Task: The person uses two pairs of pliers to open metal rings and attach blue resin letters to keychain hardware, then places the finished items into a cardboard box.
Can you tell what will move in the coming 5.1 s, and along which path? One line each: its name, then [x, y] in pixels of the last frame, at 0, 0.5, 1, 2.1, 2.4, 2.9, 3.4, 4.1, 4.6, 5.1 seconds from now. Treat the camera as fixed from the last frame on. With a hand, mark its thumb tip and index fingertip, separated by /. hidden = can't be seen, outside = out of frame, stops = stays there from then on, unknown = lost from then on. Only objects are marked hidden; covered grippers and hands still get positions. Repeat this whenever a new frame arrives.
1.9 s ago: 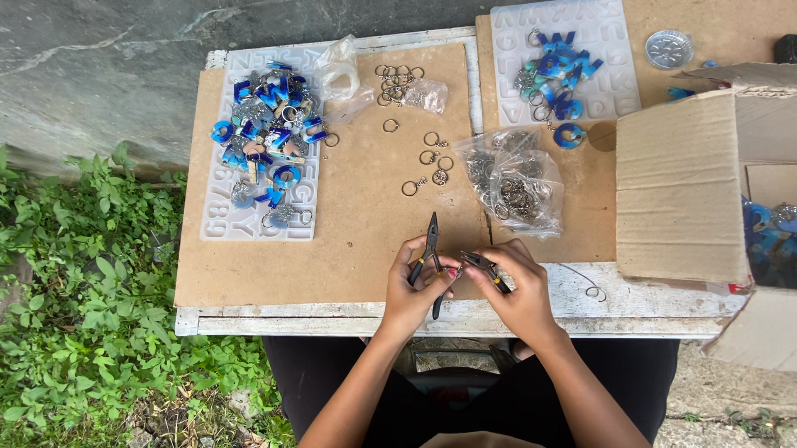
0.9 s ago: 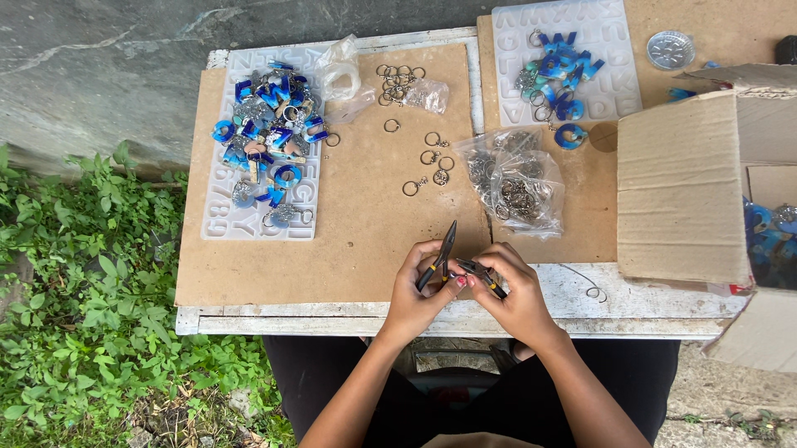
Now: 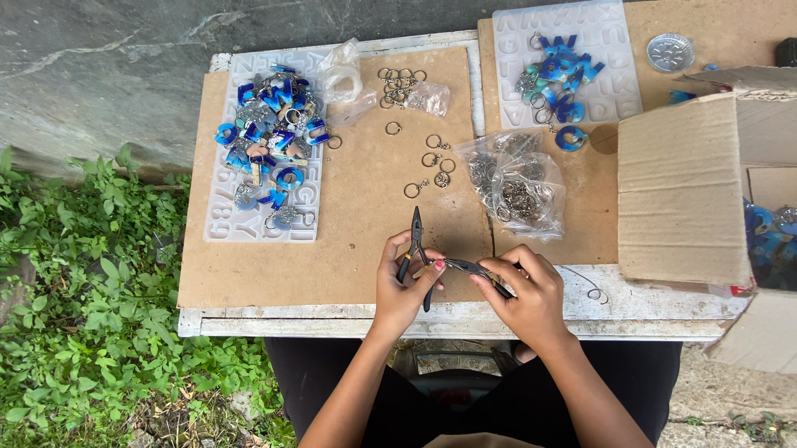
black needle-nose pliers with yellow bands: [416, 243] [418, 243] [425, 260] [425, 265] [433, 249] [444, 247] [457, 249] [439, 242] [432, 243] [442, 248]
black pliers with curved handles: [476, 270] [482, 269] [497, 258] [498, 258] [508, 245] [495, 255] [499, 259] [505, 240] stops
blue resin letter: hidden [438, 269] [462, 259] [452, 263] [457, 261] [441, 264] [439, 264] [436, 264] [430, 269] hidden
left hand: [441, 265]/[417, 232] [432, 257]/[422, 232] [429, 259]/[435, 259] [435, 271]/[428, 262] [446, 265]/[439, 251] [450, 271]/[443, 248] [460, 271]/[456, 252] [449, 261]/[447, 247] [452, 263]/[446, 250] [464, 274]/[457, 254]
right hand: [476, 272]/[482, 264] [483, 271]/[486, 263] [500, 262]/[502, 252] [501, 263]/[499, 252] [506, 249]/[510, 246] [481, 274]/[494, 261] [489, 271]/[500, 256] [494, 254]/[499, 248] [487, 261]/[485, 265] [488, 264]/[482, 261]

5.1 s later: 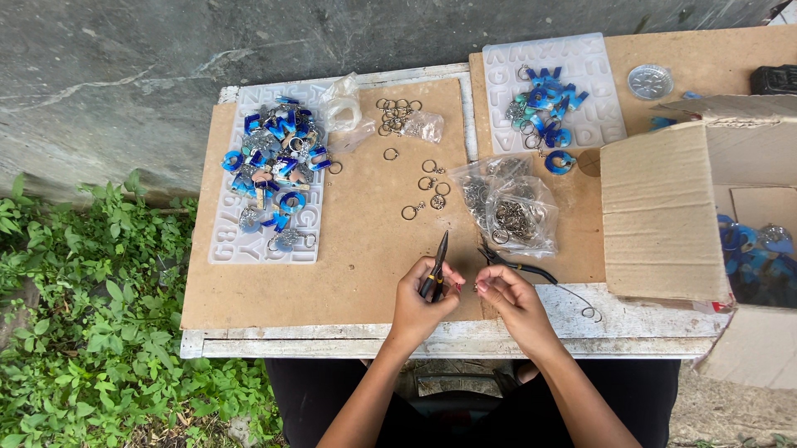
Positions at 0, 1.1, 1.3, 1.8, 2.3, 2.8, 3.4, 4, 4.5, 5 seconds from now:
black needle-nose pliers with yellow bands: [437, 268] [443, 275] [445, 275] [447, 277] [445, 275] [435, 268] [421, 260] stops
black pliers with curved handles: [501, 261] [501, 261] [501, 261] [501, 261] [501, 261] [498, 260] [508, 265] [478, 279] stops
metal key ring with chain: hidden hidden hidden hidden [492, 290] [460, 282] [449, 277] stops
left hand: [459, 293]/[452, 273] [465, 288]/[458, 277] [464, 288]/[458, 277] [464, 288]/[459, 277] [466, 289]/[459, 276] [455, 287]/[449, 272] [444, 278]/[436, 264] [443, 271]/[433, 260] stops
right hand: [482, 283]/[476, 279] [478, 289]/[474, 283] [478, 286]/[473, 283] [476, 286]/[472, 284] [478, 288]/[473, 285] [501, 273]/[504, 269] [513, 282]/[511, 285] [488, 289]/[493, 292] stops

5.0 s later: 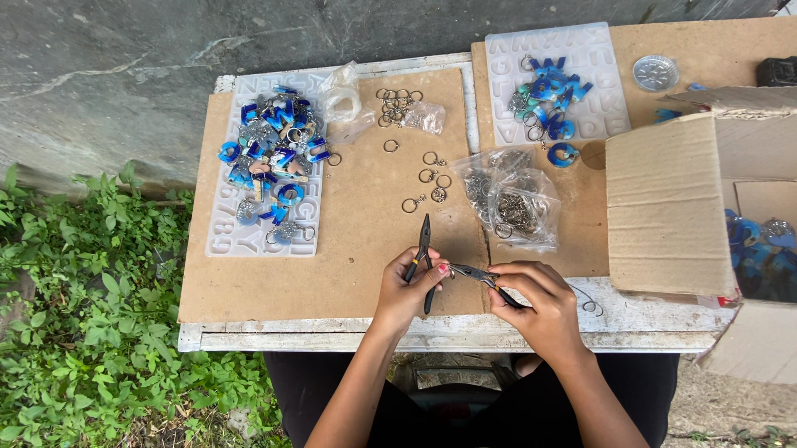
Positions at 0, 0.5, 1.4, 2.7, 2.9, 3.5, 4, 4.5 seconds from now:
black needle-nose pliers with yellow bands: [423, 250] [407, 245] [427, 256] [434, 259] [435, 259] [442, 262] [460, 255] [429, 232]
black pliers with curved handles: [482, 276] [488, 274] [495, 282] [491, 282] [491, 282] [485, 289] [488, 293] [505, 268]
blue resin letter: hidden [431, 279] [442, 262] [448, 264] [448, 264] [447, 272] [453, 271] [457, 243]
metal key ring with chain: [451, 273] [454, 267] [502, 303] [501, 305] [501, 303] hidden hidden [466, 265]
left hand: [446, 265]/[438, 255] [413, 248]/[421, 250] [434, 267]/[427, 256] [438, 267]/[434, 259] [438, 268]/[434, 260] [438, 272]/[439, 264] [448, 274]/[453, 261] [458, 251]/[446, 245]
right hand: [491, 283]/[496, 291] [498, 282]/[505, 290] [503, 292]/[506, 292] [500, 296]/[504, 293] [500, 295]/[504, 292] [498, 302]/[500, 298] [501, 306]/[502, 299] [511, 285]/[516, 281]

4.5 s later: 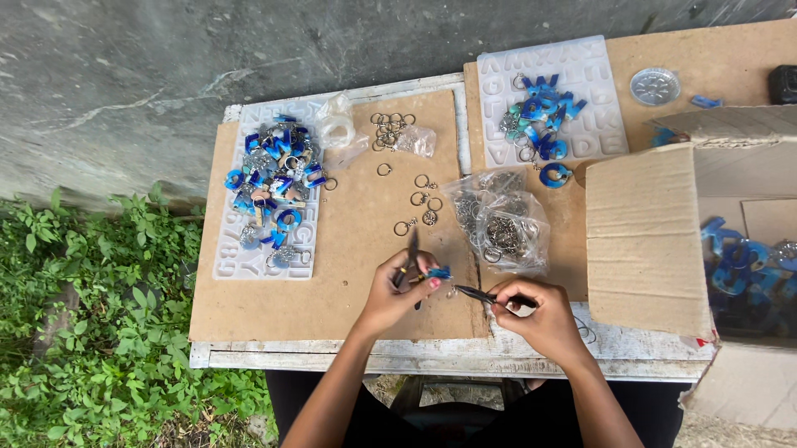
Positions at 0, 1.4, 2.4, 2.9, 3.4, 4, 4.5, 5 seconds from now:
black needle-nose pliers with yellow bands: [411, 261] [417, 266] [421, 268] [409, 271] [397, 269] stops
black pliers with curved handles: [487, 297] [487, 298] [480, 304] [479, 304] [473, 305] [468, 302] [470, 299] [472, 306]
blue resin letter: [438, 273] [442, 275] [433, 278] [430, 278] [422, 277] stops
left hand: [440, 280]/[428, 274] [453, 278]/[432, 271] [445, 286]/[436, 271] [439, 282]/[427, 271] [438, 293]/[415, 273] stops
right hand: [497, 313]/[501, 310] [497, 313]/[500, 309] [489, 318]/[490, 310] [490, 319]/[492, 315] [479, 316]/[483, 317] [477, 312]/[481, 315] [481, 310]/[488, 315] [480, 318]/[484, 318]

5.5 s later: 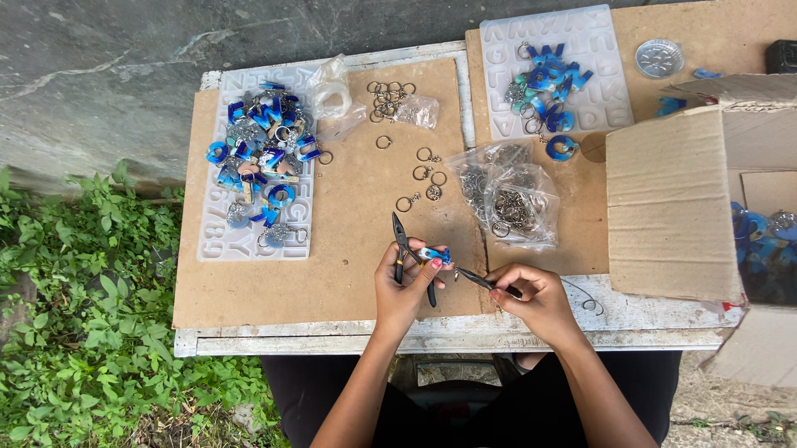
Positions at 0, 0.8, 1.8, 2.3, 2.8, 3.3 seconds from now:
black needle-nose pliers with yellow bands: [403, 245] [410, 247] [413, 250] [405, 247] [415, 255] [455, 286]
black pliers with curved handles: [487, 284] [487, 286] [484, 287] [486, 273] [497, 266] [511, 257]
metal key ring with chain: [455, 274] [456, 274] hidden hidden [476, 265] [481, 295]
left hand: [437, 261]/[423, 246] [441, 264]/[432, 247] [440, 264]/[437, 244] [441, 264]/[433, 250] [416, 259]/[433, 252] [465, 295]/[463, 284]
right hand: [492, 295]/[498, 293] [493, 297]/[500, 294] [493, 300]/[499, 296] [491, 291]/[496, 286] [503, 277]/[509, 279] [515, 268]/[520, 270]

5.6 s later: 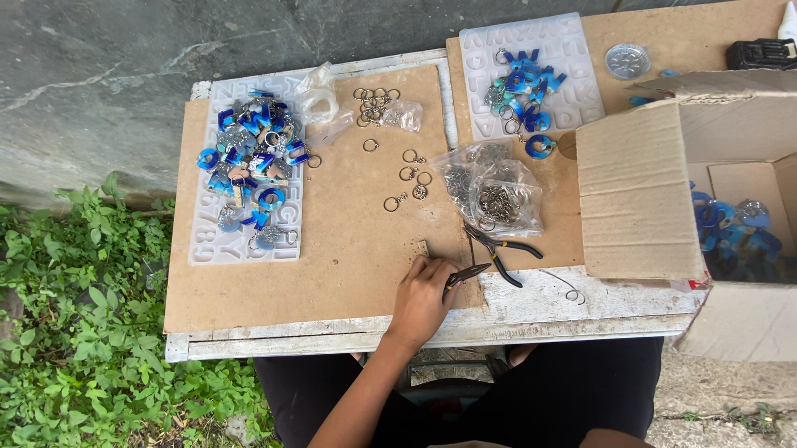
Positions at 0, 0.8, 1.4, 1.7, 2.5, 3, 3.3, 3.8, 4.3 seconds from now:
black needle-nose pliers with yellow bands: [456, 277] [414, 254] [399, 255] [415, 255] [421, 265] [425, 271] [424, 263] [416, 258] [422, 258]
blue resin letter: [422, 249] [424, 260] [424, 265] [437, 271] [438, 275] [437, 280] [436, 282] [427, 278] [428, 282]
metal key ring with chain: hidden [450, 272] [467, 269] [459, 275] [460, 274] hidden hidden hidden hidden
left hand: [458, 283]/[454, 276] [416, 263]/[416, 260] [417, 260]/[410, 263] [450, 272]/[431, 267] [455, 275]/[434, 274] [455, 278]/[436, 278] [454, 279]/[436, 277] [451, 272]/[434, 267] [454, 275]/[439, 271]

